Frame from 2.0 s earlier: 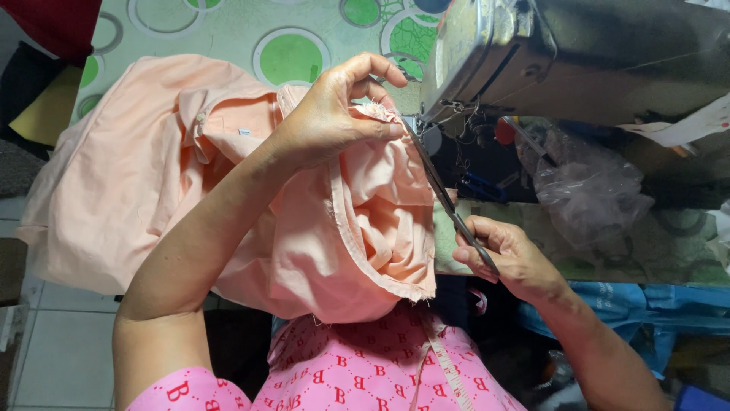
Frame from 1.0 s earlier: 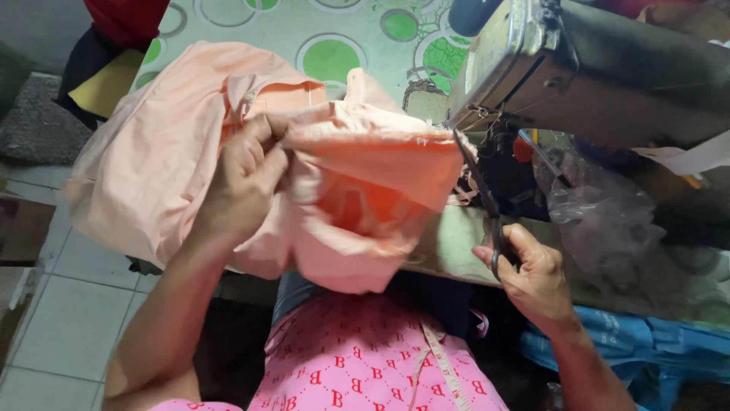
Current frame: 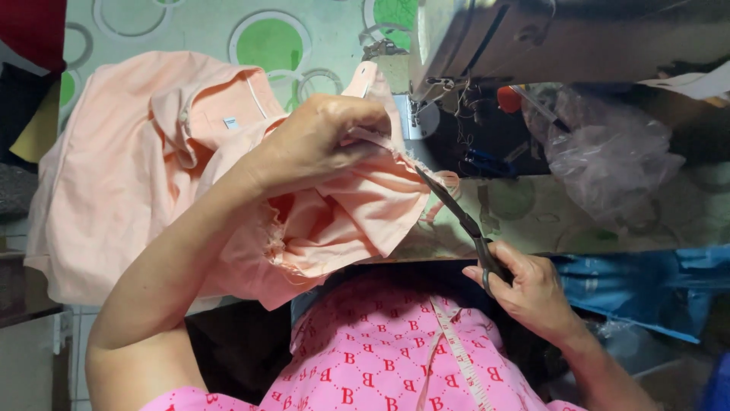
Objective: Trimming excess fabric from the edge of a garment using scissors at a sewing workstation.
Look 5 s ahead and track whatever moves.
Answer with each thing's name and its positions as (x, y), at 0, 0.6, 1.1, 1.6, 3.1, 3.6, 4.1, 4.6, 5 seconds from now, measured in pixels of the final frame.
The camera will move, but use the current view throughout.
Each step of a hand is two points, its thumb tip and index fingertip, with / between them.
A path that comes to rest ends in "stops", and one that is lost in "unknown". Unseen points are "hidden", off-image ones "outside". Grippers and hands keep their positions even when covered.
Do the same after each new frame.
peach garment: (222, 183) (229, 170) (229, 172) (217, 177) (214, 181) (219, 183) (221, 183) (226, 179) (244, 173)
dark metal scissors: (469, 225) (535, 220) (514, 182) (515, 166) (515, 166) (515, 166) (515, 166) (524, 161) (530, 158)
left hand: (376, 150)/(378, 142) (389, 149)/(384, 130) (390, 150)/(388, 147) (394, 162)/(381, 139) (400, 165)/(398, 135) (390, 139)/(399, 134) (397, 168)/(400, 143) (402, 166)/(403, 143) (400, 136)/(394, 133)
right hand: (468, 273)/(497, 275) (527, 259)/(540, 246) (525, 191)/(514, 177) (398, 165)/(409, 171) (395, 164)/(415, 148) (402, 188)/(415, 177) (407, 193)/(410, 179) (468, 132)/(491, 100) (535, 183)/(536, 162)

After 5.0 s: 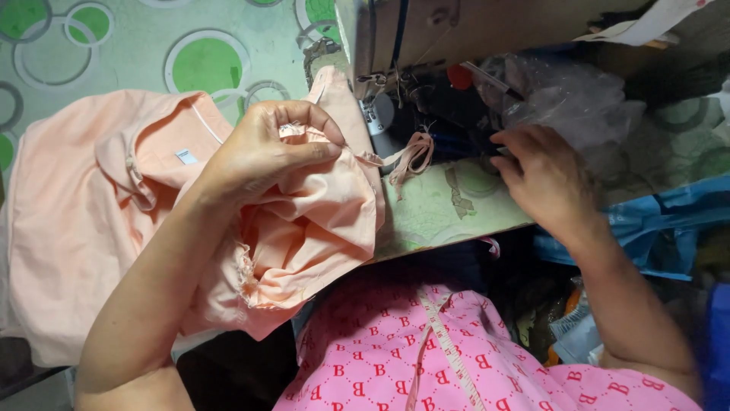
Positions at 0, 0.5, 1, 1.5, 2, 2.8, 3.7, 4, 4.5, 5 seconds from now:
peach garment: (185, 219) (169, 230) (168, 226) (163, 230) (161, 233) (159, 234) (158, 236) stops
dark metal scissors: (485, 139) (485, 142) (461, 229) (427, 241) (406, 221) (417, 217) (415, 207) (415, 207) (410, 206) (407, 203)
left hand: (342, 147)/(336, 145) (340, 157)/(331, 137) (347, 159)/(330, 130) (349, 169)/(332, 132) (352, 173)/(329, 123) (337, 159)/(329, 119) (334, 164)/(326, 119) (331, 164)/(319, 116) (328, 170)/(309, 114) (324, 168)/(315, 116)
right hand: (498, 161)/(495, 140) (514, 166)/(511, 159) (481, 284)/(482, 287) (459, 289)/(472, 296) (434, 264)/(451, 268) (442, 262)/(461, 262) (441, 253)/(459, 252) (443, 255)/(462, 255) (440, 250)/(455, 248) (437, 248)/(457, 246)

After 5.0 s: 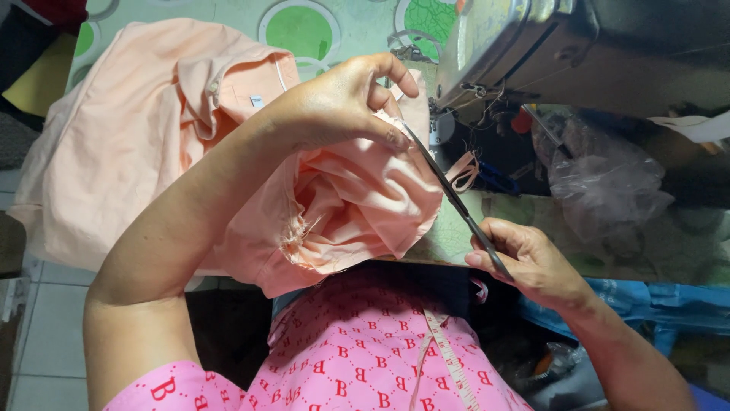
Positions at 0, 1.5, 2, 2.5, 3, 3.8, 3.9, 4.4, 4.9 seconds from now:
dark metal scissors: (460, 207) (469, 225) (466, 223) (466, 211) (467, 207) (461, 204) (460, 204) (456, 200) (463, 201)
left hand: (404, 148)/(411, 100) (423, 146)/(422, 141) (426, 154)/(426, 150) (418, 142)/(419, 142) (420, 141)/(419, 147) (417, 147)/(409, 114) (416, 149)/(410, 116) (416, 156)/(411, 119) (406, 132)/(405, 134)
right hand: (466, 258)/(485, 262) (474, 269)/(485, 280) (471, 268)/(482, 279) (475, 256)/(481, 264) (470, 255)/(488, 260) (466, 251)/(484, 256) (465, 254)/(482, 258) (462, 249)/(481, 252) (468, 252)/(488, 257)

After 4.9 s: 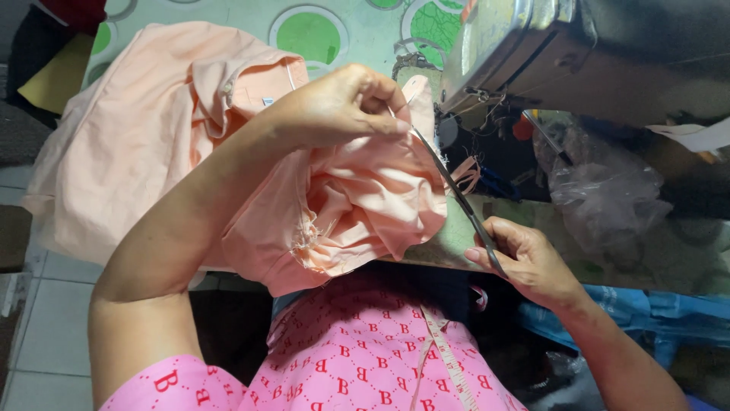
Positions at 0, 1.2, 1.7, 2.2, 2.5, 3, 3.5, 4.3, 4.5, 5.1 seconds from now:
dark metal scissors: (463, 203) (469, 215) (468, 220) (461, 212) (464, 209) (465, 200) (465, 204) (457, 198) stops
left hand: (409, 132)/(408, 134) (383, 153)/(375, 138) (403, 143)/(400, 133) (419, 142)/(419, 136) (415, 138)/(414, 136) (414, 140)/(409, 137) (413, 137)/(382, 139) (409, 141)/(401, 115) (409, 146)/(404, 120) (403, 140)/(397, 115)

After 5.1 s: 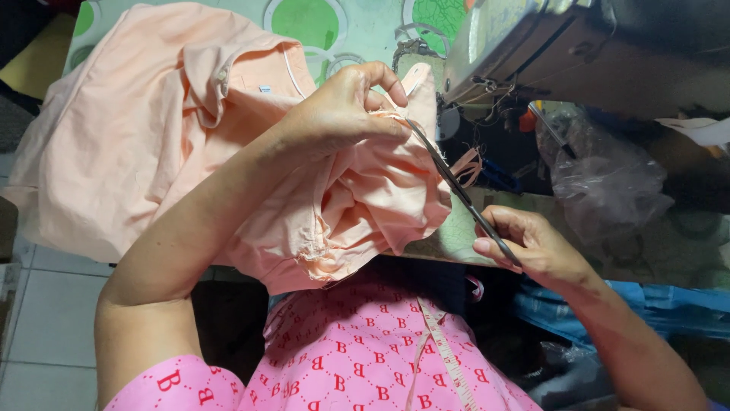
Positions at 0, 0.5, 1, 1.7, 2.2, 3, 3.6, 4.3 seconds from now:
peach garment: (237, 148) (233, 151) (227, 187) (258, 306) (270, 173) (275, 165) (278, 160) (274, 155)
dark metal scissors: (461, 194) (460, 194) (480, 176) (464, 256) (470, 227) (464, 216) (461, 218) (465, 213)
left hand: (409, 133)/(403, 107) (402, 137)/(400, 111) (328, 225)/(293, 196) (283, 155)/(241, 102) (396, 51)/(388, 46) (409, 122)/(419, 114) (426, 128)/(432, 122) (423, 145)/(434, 111)
right hand: (473, 244)/(493, 250) (469, 245)/(494, 250) (483, 232)/(499, 232) (470, 311)/(498, 313) (474, 265)/(484, 274) (463, 259)/(468, 263) (465, 266)/(472, 274) (471, 258)/(479, 266)

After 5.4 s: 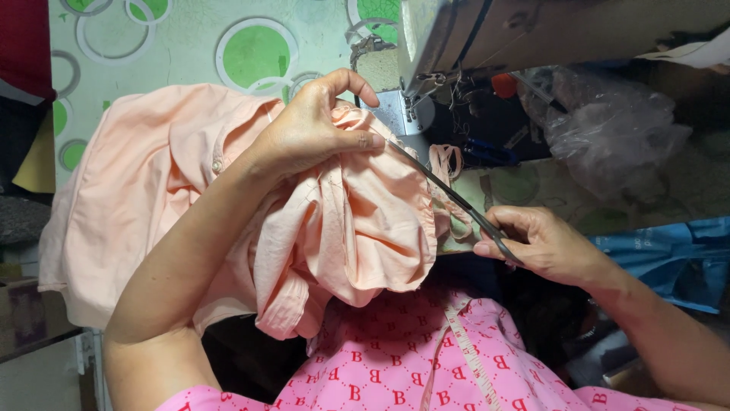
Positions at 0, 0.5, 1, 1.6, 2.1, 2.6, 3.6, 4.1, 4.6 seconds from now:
peach garment: (245, 208) (243, 209) (242, 210) (243, 211) (241, 212) (240, 212) (233, 232) (247, 232) (249, 228)
dark metal scissors: (459, 200) (450, 195) (452, 197) (449, 191) (442, 186) (447, 187) (456, 172) (461, 187) (460, 188)
left hand: (385, 146)/(373, 106) (383, 140)/(370, 102) (382, 142)/(370, 102) (373, 133)/(364, 96) (369, 131)/(358, 94) (364, 127)/(357, 95) (298, 139)/(296, 106) (352, 95)/(333, 112) (342, 115)/(338, 104)
right hand: (475, 250)/(496, 251) (469, 240)/(481, 241) (467, 243)/(488, 247) (467, 240)/(485, 242) (457, 230)/(479, 233) (466, 235)/(483, 237) (473, 221)/(497, 221) (479, 237)/(505, 238) (475, 239)/(497, 239)

